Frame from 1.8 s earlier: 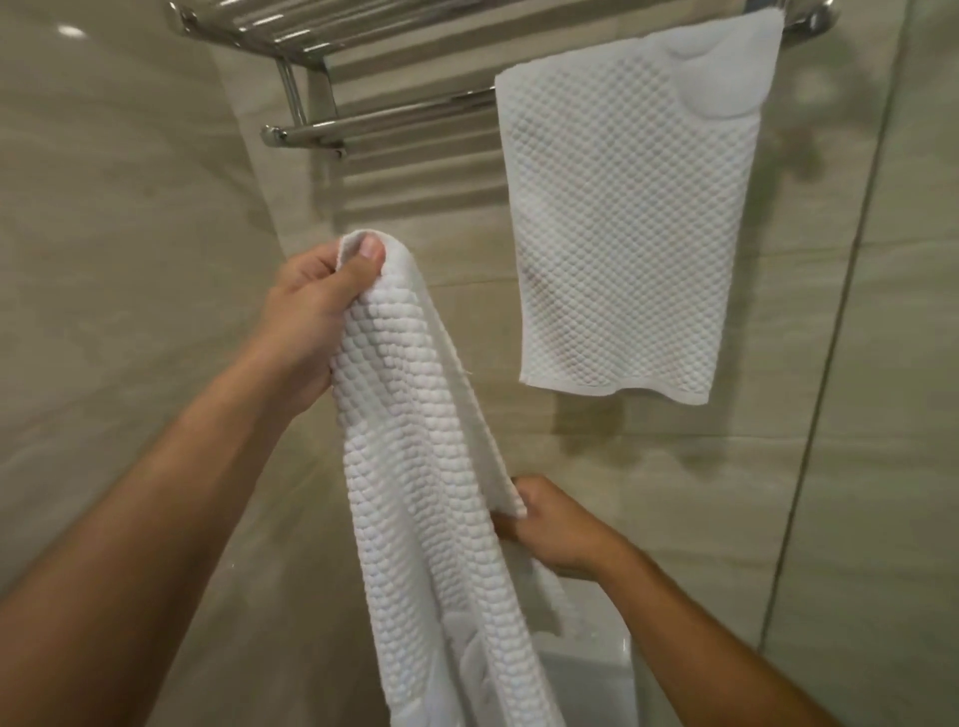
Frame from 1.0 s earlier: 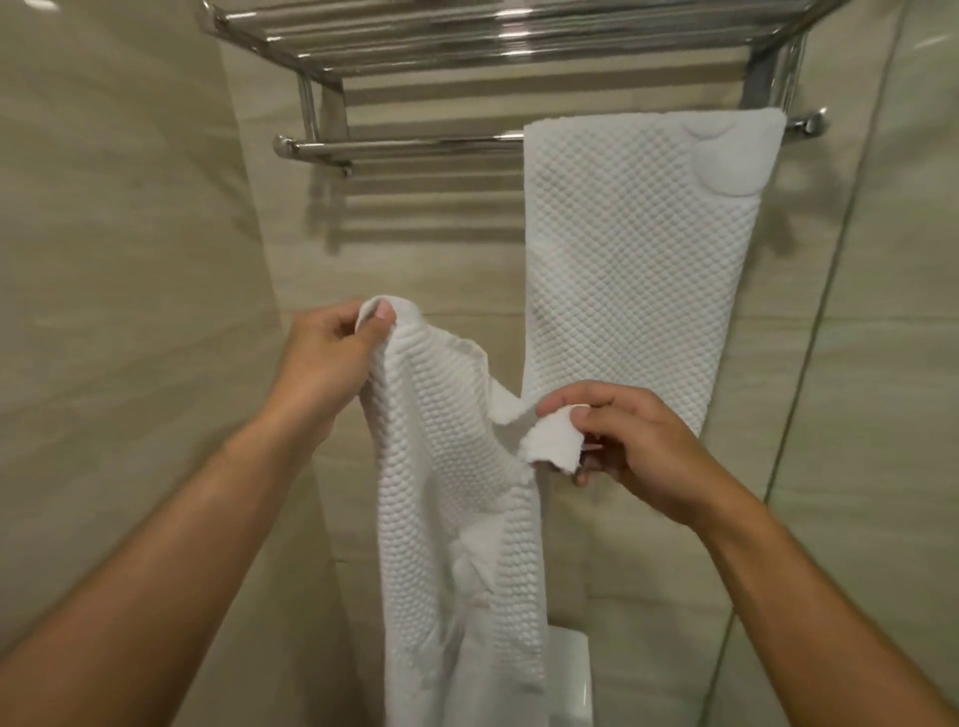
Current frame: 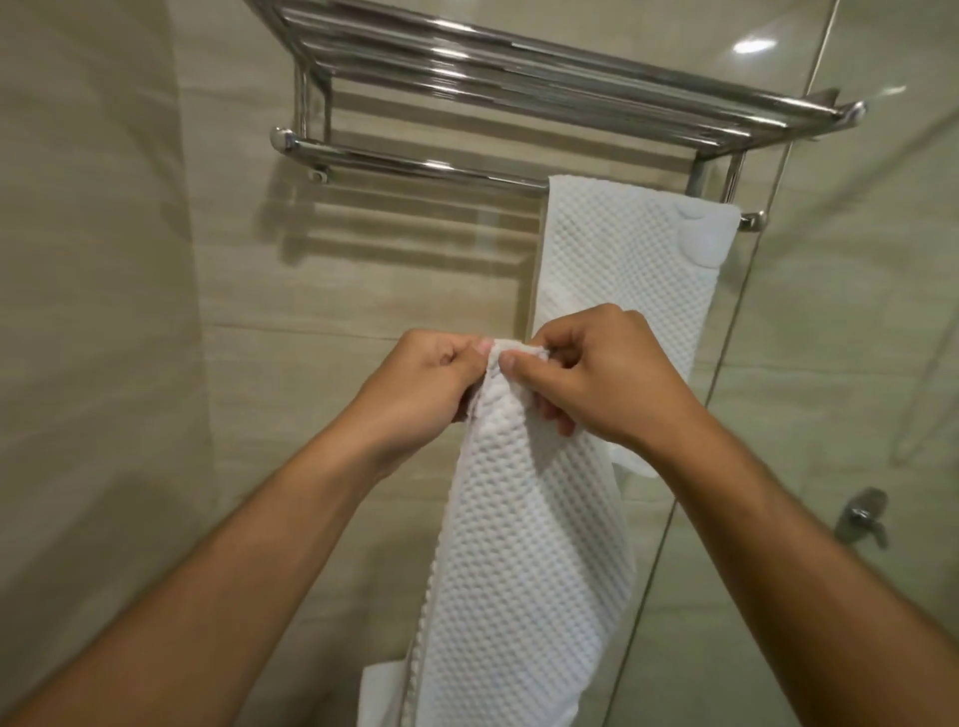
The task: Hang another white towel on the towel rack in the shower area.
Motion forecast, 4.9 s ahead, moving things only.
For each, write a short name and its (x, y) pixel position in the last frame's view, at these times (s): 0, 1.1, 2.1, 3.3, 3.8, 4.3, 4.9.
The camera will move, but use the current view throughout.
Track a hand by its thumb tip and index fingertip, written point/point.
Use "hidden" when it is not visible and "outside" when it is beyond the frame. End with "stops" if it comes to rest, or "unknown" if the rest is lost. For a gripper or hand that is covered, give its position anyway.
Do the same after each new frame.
white textured towel: (521, 577) (457, 524) (422, 410) (427, 337) (424, 335) (397, 331) (391, 316)
left hand: (487, 342)/(518, 367) (342, 287)/(379, 289) (282, 187)/(296, 197) (350, 133)/(363, 123) (348, 119)/(331, 103) (318, 155)/(332, 180) (321, 115)/(291, 131)
right hand: (504, 352)/(533, 389) (562, 376)/(585, 392) (533, 218)/(530, 214) (505, 155)/(500, 157) (475, 152)/(483, 174) (490, 157)/(509, 165) (512, 205)/(512, 249)

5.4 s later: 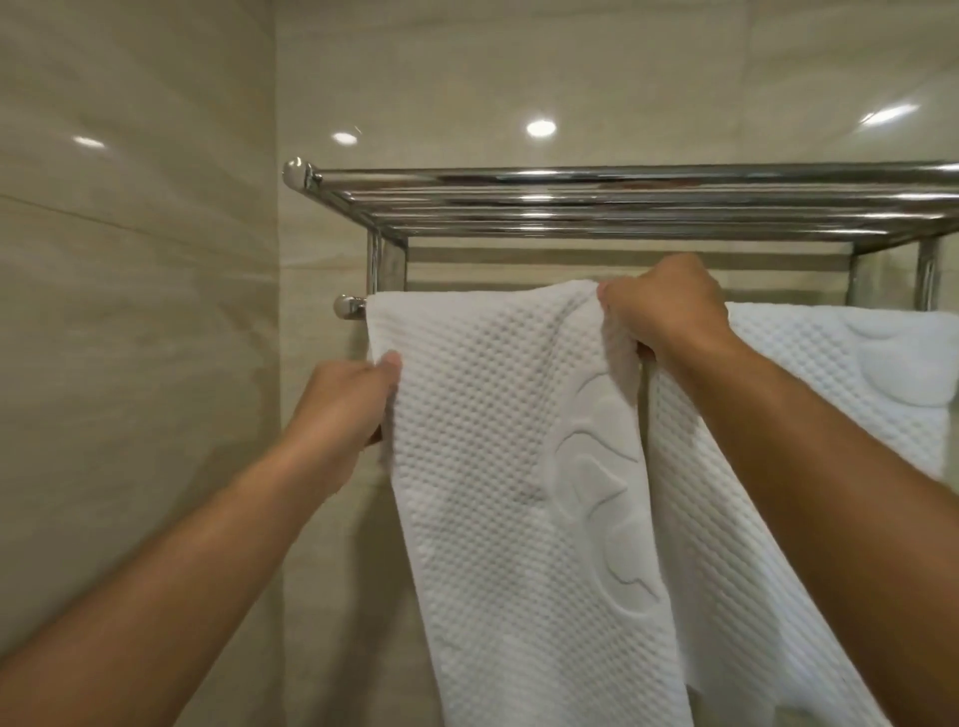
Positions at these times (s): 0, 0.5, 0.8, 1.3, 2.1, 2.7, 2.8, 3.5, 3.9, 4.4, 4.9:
white textured towel: (521, 495) (443, 493) (426, 491) (524, 498) (423, 514) (494, 530) (499, 526) (505, 500) (486, 518) (497, 490) (520, 494)
left hand: (394, 360)/(414, 385) (382, 284)/(373, 303) (384, 280)/(357, 295) (394, 325)/(394, 354) (393, 283)/(381, 300) (384, 295)/(366, 309) (383, 286)/(364, 303) (393, 326)/(383, 334) (380, 343)/(380, 364) (400, 288)/(367, 305) (401, 330)/(379, 304)
right hand: (609, 281)/(624, 300) (611, 287)/(628, 311) (588, 370)/(601, 374) (600, 295)/(614, 310) (577, 362)/(584, 391) (602, 298)/(615, 324) (596, 280)/(623, 296) (603, 330)/(624, 339) (598, 363)/(612, 405) (598, 288)/(621, 317) (615, 296)/(649, 271)

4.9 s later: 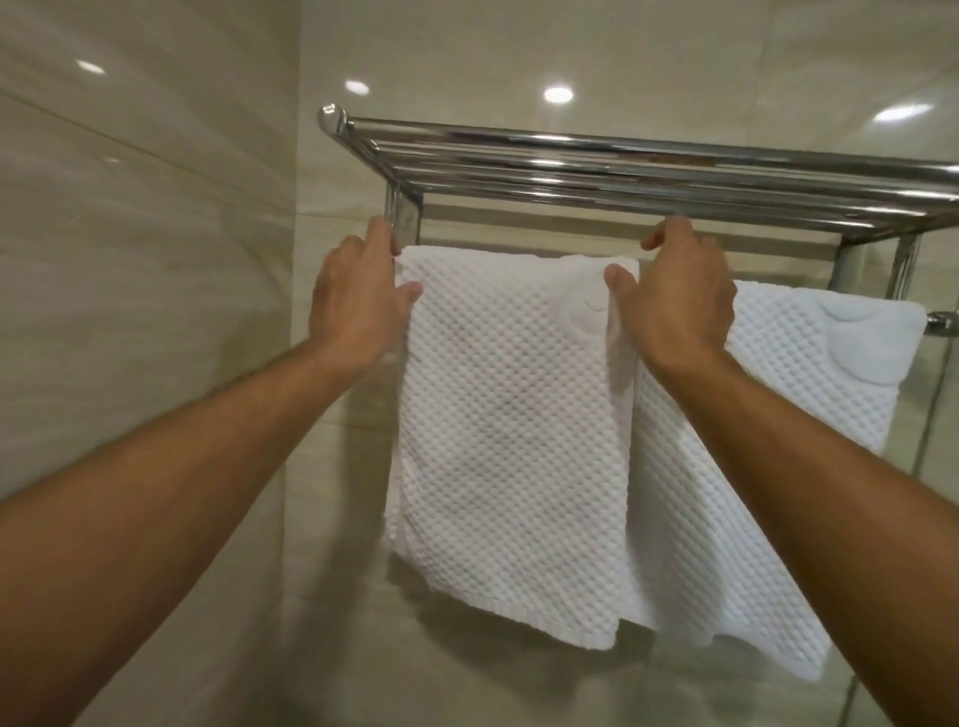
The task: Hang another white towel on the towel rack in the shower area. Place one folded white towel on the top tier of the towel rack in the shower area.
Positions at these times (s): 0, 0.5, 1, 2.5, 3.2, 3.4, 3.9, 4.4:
white textured towel: (512, 435) (498, 422) (492, 426) hidden hidden hidden hidden hidden
left hand: (414, 279)/(396, 252) (421, 266)/(426, 260) (400, 272)/(418, 259) unknown
right hand: (615, 261)/(648, 241) (596, 291)/(606, 281) (600, 288)/(585, 288) unknown

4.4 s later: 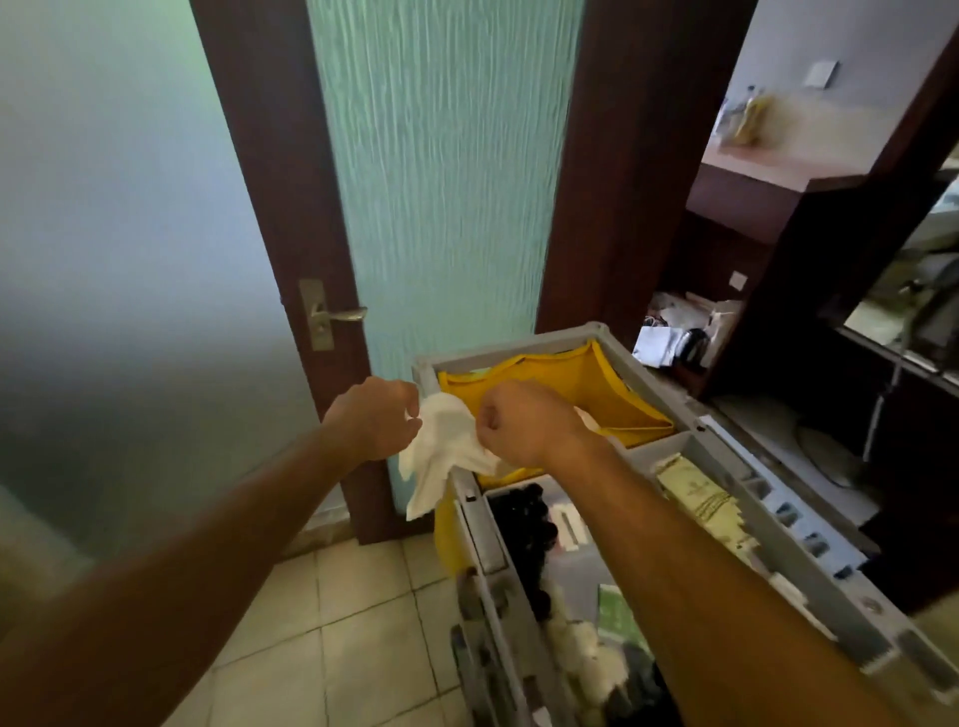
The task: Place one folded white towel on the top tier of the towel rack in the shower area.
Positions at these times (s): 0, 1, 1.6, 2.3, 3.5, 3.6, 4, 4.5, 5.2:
plain white towel: (442, 447) (432, 443) (444, 423) (439, 389) hidden hidden hidden hidden hidden
left hand: (418, 417)/(414, 416) (418, 447)/(413, 433) (418, 367)/(421, 370) (443, 282)/(453, 283) unknown
right hand: (482, 430)/(478, 434) (426, 436)/(441, 421) (435, 388)/(451, 389) (478, 346)/(483, 351) unknown

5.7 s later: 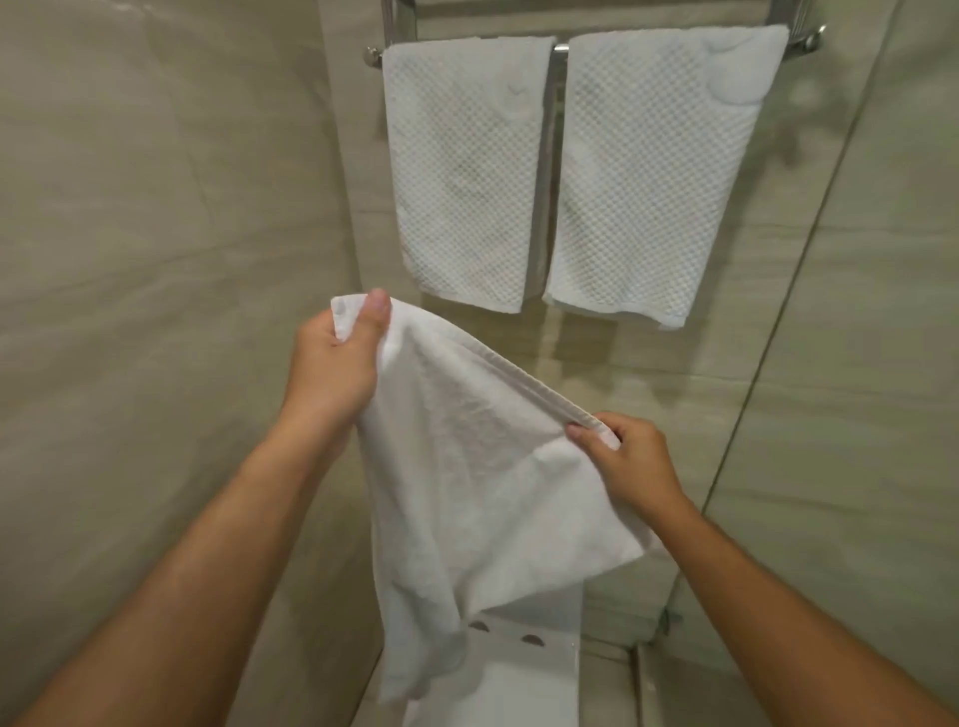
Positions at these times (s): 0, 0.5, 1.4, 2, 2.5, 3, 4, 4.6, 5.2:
plain white towel: (479, 495) (460, 423) (493, 370) (581, 364) (608, 351) (531, 327) (550, 319) (517, 334) (537, 305)
left hand: (378, 287)/(396, 325) (367, 232)/(381, 250) (509, 269)/(509, 265) (552, 230)/(577, 224) (593, 230)/(605, 212) (503, 184)/(518, 177) (494, 186)/(503, 160) (514, 194)/(509, 167) (514, 302)/(532, 319)
right hand: (569, 428)/(582, 449) (604, 339)/(605, 339) (517, 252)/(515, 262) (565, 232)/(578, 232) (583, 219)/(590, 221) (590, 284)/(624, 297) (652, 184)/(659, 185) (502, 189)/(531, 214) (563, 98)/(566, 124)

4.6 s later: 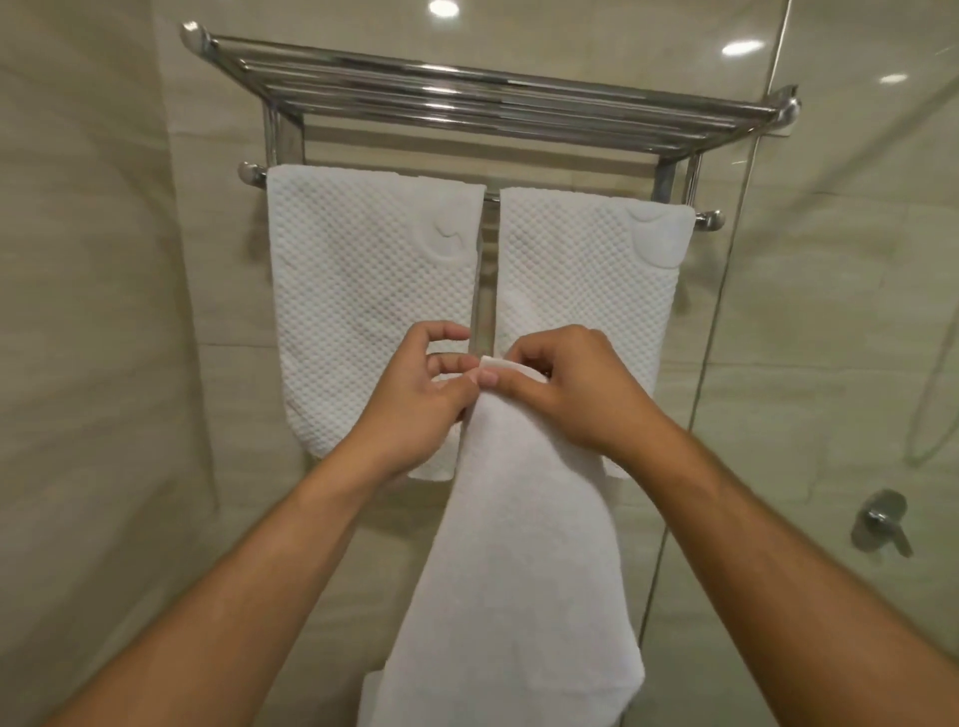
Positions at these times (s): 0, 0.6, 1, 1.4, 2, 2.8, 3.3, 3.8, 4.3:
plain white towel: (517, 577) (531, 521) (567, 528) (473, 550) (533, 495) (563, 486) (576, 474) (570, 442) (572, 500)
left hand: (483, 371)/(471, 335) (488, 511)/(505, 523) (475, 474)/(465, 507) (521, 422)/(530, 436) (513, 445)/(513, 432) (514, 491)/(503, 503) (439, 460)/(400, 487) (419, 370)/(395, 366) (483, 392)/(466, 402)
right hand: (474, 369)/(507, 396) (544, 265)/(549, 294) (658, 286)/(645, 318) (526, 449)/(516, 453) (614, 351)/(601, 360) (665, 334)/(664, 345) (713, 340)/(710, 363) (708, 357)/(704, 380) (674, 399)/(675, 418)

